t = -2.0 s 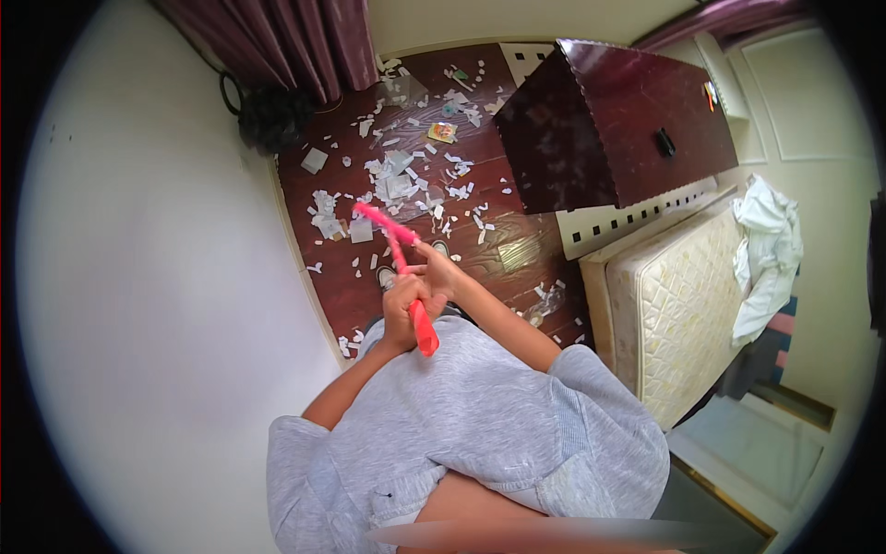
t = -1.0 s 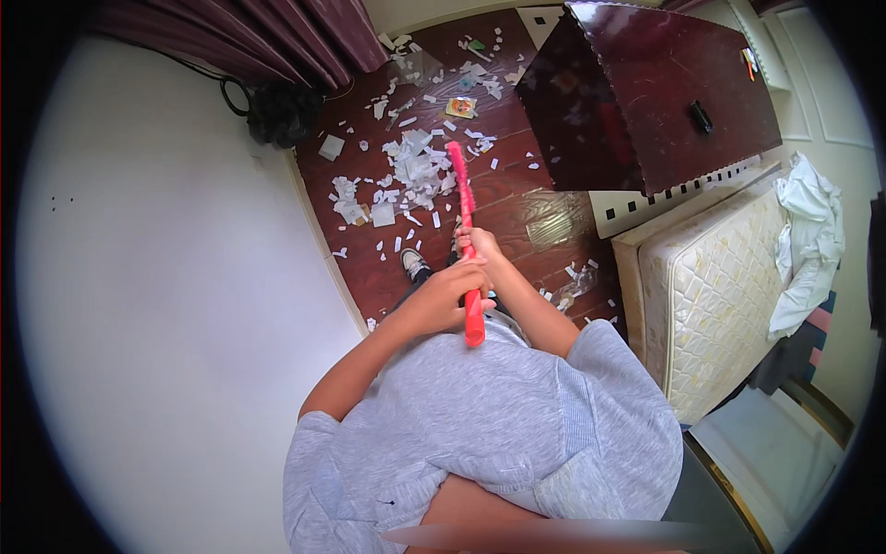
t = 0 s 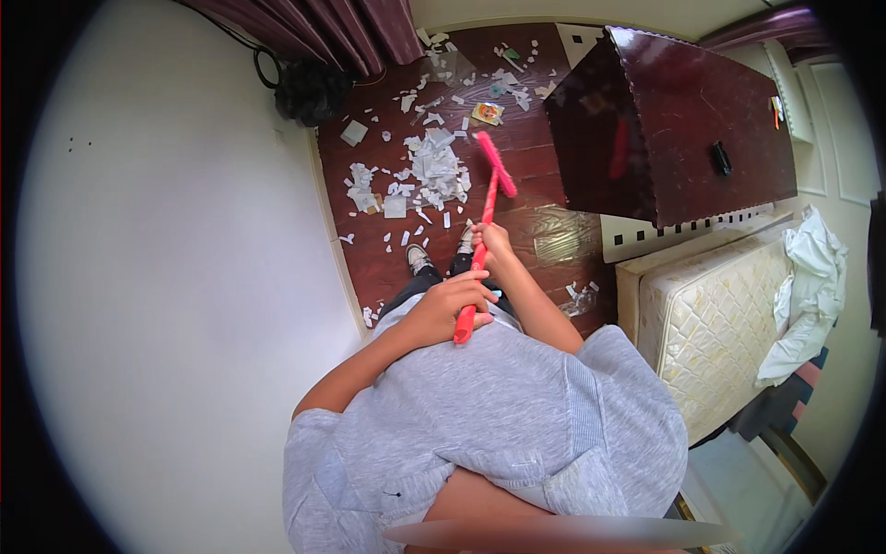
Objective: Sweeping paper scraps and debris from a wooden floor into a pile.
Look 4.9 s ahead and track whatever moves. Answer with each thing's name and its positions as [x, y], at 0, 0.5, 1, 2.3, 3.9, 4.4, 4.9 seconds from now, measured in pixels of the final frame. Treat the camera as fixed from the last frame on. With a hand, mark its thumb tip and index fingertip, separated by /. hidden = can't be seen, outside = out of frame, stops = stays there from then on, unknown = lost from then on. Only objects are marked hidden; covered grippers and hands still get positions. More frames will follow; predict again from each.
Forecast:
red broom with pink head: [487, 215] [510, 279] [389, 245] [482, 97] [550, 8] outside [572, 11]
heap of white paper scraps: [435, 166] [435, 166] [404, 171] [378, 181] stops
left hand: [488, 320]/[486, 311] [483, 330]/[487, 324] [368, 309]/[359, 307] [492, 150]/[478, 148] outside outside outside
right hand: [476, 226]/[478, 224] [503, 277]/[503, 276] [428, 241]/[429, 237] [474, 120]/[473, 121] [540, 38]/[542, 36] [553, 17]/[555, 17] [561, 41]/[562, 38]

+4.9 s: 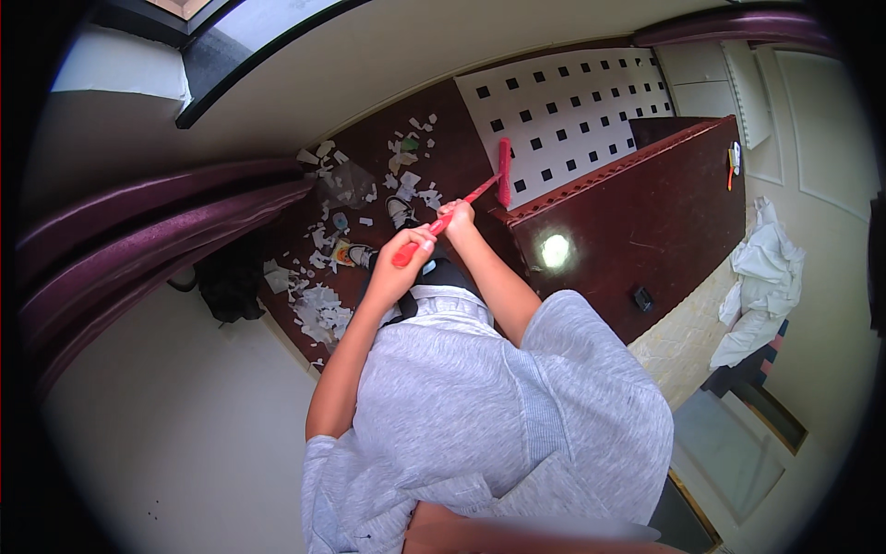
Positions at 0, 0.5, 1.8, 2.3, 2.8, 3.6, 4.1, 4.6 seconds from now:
red broom with pink head: [462, 204] [418, 177] [333, 249] [306, 301] [302, 288] [316, 281] [328, 297] [349, 296]
left hand: [429, 248]/[428, 250] [426, 281]/[411, 279] [365, 335]/[356, 337] [365, 382]/[351, 388] [366, 365]/[357, 368] [384, 363]/[373, 367] [389, 395]/[376, 396] [377, 398]/[371, 400]
right hand: [457, 199]/[457, 202] [419, 173]/[420, 176] [354, 257]/[356, 253] [332, 285]/[342, 283] [330, 276]/[337, 264] [344, 266]/[349, 260] [351, 267]/[359, 276] [364, 292]/[370, 285]

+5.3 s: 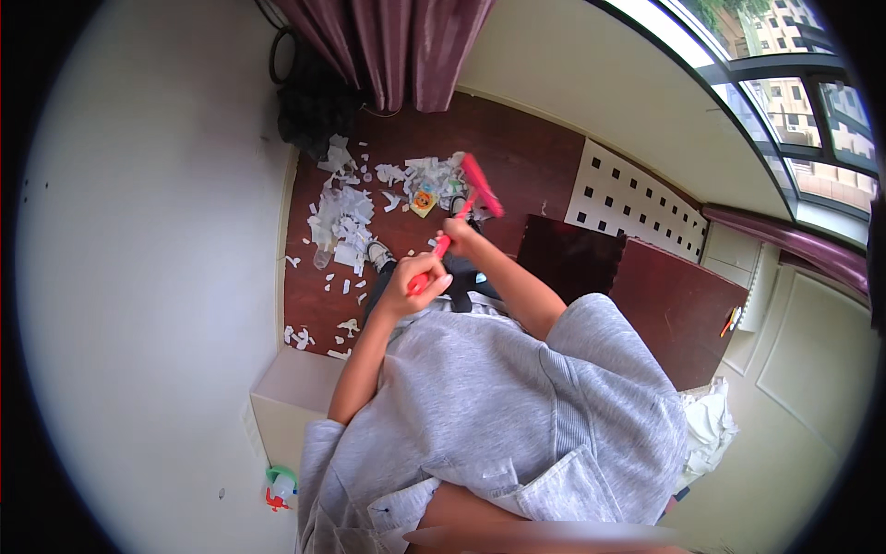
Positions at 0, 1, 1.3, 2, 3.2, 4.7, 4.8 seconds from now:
red broom with pink head: [458, 220] [432, 261] [419, 267] [374, 270] [368, 377] [362, 326] [373, 349]
yellow snack packet: [422, 202] [422, 202] [422, 202] [385, 220] [307, 190] stops
left hand: [445, 281]/[436, 282] [416, 377]/[397, 370] [401, 365]/[387, 355] [378, 361]/[361, 356] [391, 402]/[382, 403] [464, 338]/[468, 333] [459, 345]/[461, 340]
right hand: [444, 225]/[440, 223] [432, 262]/[431, 261] [412, 268]/[416, 265] [388, 262]/[388, 267] [391, 352]/[384, 349] [363, 232]/[355, 241] [361, 275]/[360, 280]

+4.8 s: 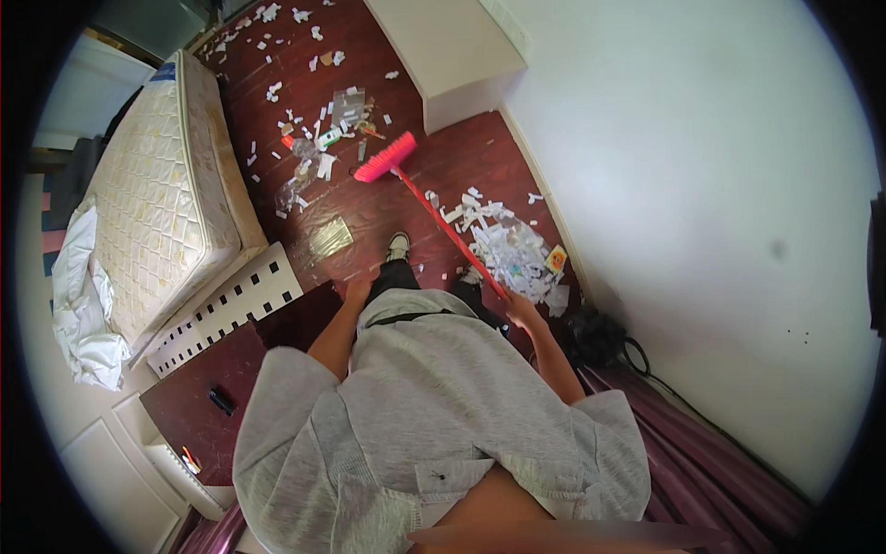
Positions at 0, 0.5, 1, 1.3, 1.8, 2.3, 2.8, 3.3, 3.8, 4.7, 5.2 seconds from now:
red broom with pink head: [446, 227] [508, 320] [387, 222] [264, 156] [252, 168] [344, 210] [287, 226] [386, 240] [387, 228] [337, 141] [408, 235]
green and white carton: [328, 138] [328, 138] [328, 138] [328, 138] [328, 138] [328, 138] [328, 138] [328, 138] [328, 138] [328, 138] [480, 143]
left hand: [370, 278]/[370, 280] [357, 262]/[360, 269] [328, 283]/[333, 285] [288, 267]/[295, 266] [261, 226]/[267, 228] [386, 219]/[396, 223] [323, 229]/[333, 231] [431, 270]/[439, 276] [441, 276]/[444, 277] [362, 184]/[356, 183] [433, 299]/[436, 300]
right hand: [507, 299]/[503, 289] [545, 407]/[542, 399] [462, 280]/[463, 289] [301, 178]/[299, 182] [280, 177]/[284, 180] [371, 249]/[376, 238] [323, 250]/[322, 235] [398, 301]/[405, 289] [411, 317]/[421, 305] [346, 191]/[351, 193] [373, 289]/[379, 301]

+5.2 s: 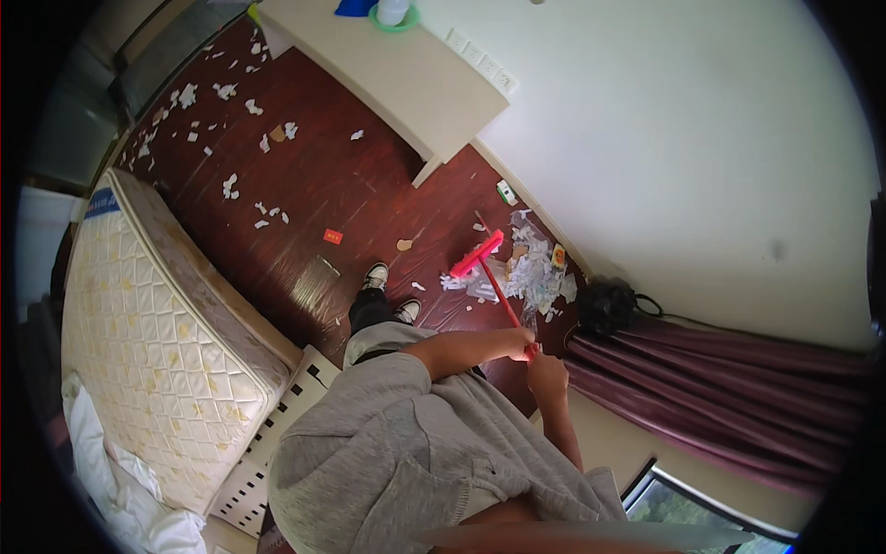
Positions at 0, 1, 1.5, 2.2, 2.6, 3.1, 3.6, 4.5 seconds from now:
red broom with pink head: [504, 301] [380, 173] [364, 205] [354, 181] [399, 249] [403, 197] [385, 190] [417, 267]
left hand: [528, 340]/[529, 339] [378, 219]/[381, 218] [390, 235]/[400, 244] [381, 210]/[380, 209] [432, 288]/[433, 285] [413, 223]/[414, 222] [399, 218]/[397, 215] [448, 307]/[450, 310]
right hand: [534, 360]/[539, 365] [392, 217]/[385, 216] [386, 259]/[381, 259] [370, 224]/[368, 227] [431, 306]/[428, 311] [406, 250]/[400, 252] [385, 230]/[379, 233] [456, 341]/[458, 326]

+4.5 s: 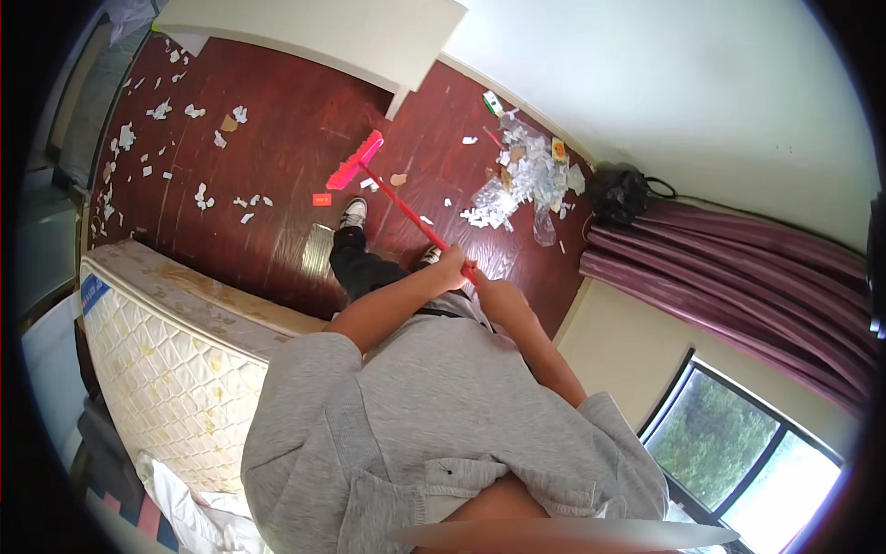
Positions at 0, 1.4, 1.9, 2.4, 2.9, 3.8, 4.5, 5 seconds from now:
red broom with pink head: [414, 219] [389, 264] [569, 241] [511, 247] [271, 278] [528, 248] [272, 284] [207, 257]
left hand: [459, 247]/[463, 249] [427, 257]/[429, 262] [577, 254]/[574, 257] [535, 261]/[535, 263] [318, 266]/[317, 263] [545, 245]/[552, 252] [324, 262]/[325, 262] [248, 247]/[253, 241]
right hand: [480, 289]/[476, 271] [468, 295]/[448, 275] [596, 295]/[596, 282] [569, 312]/[567, 291] [333, 303]/[325, 291] [543, 293]/[544, 290] [339, 310]/[329, 288] [254, 271]/[253, 261]

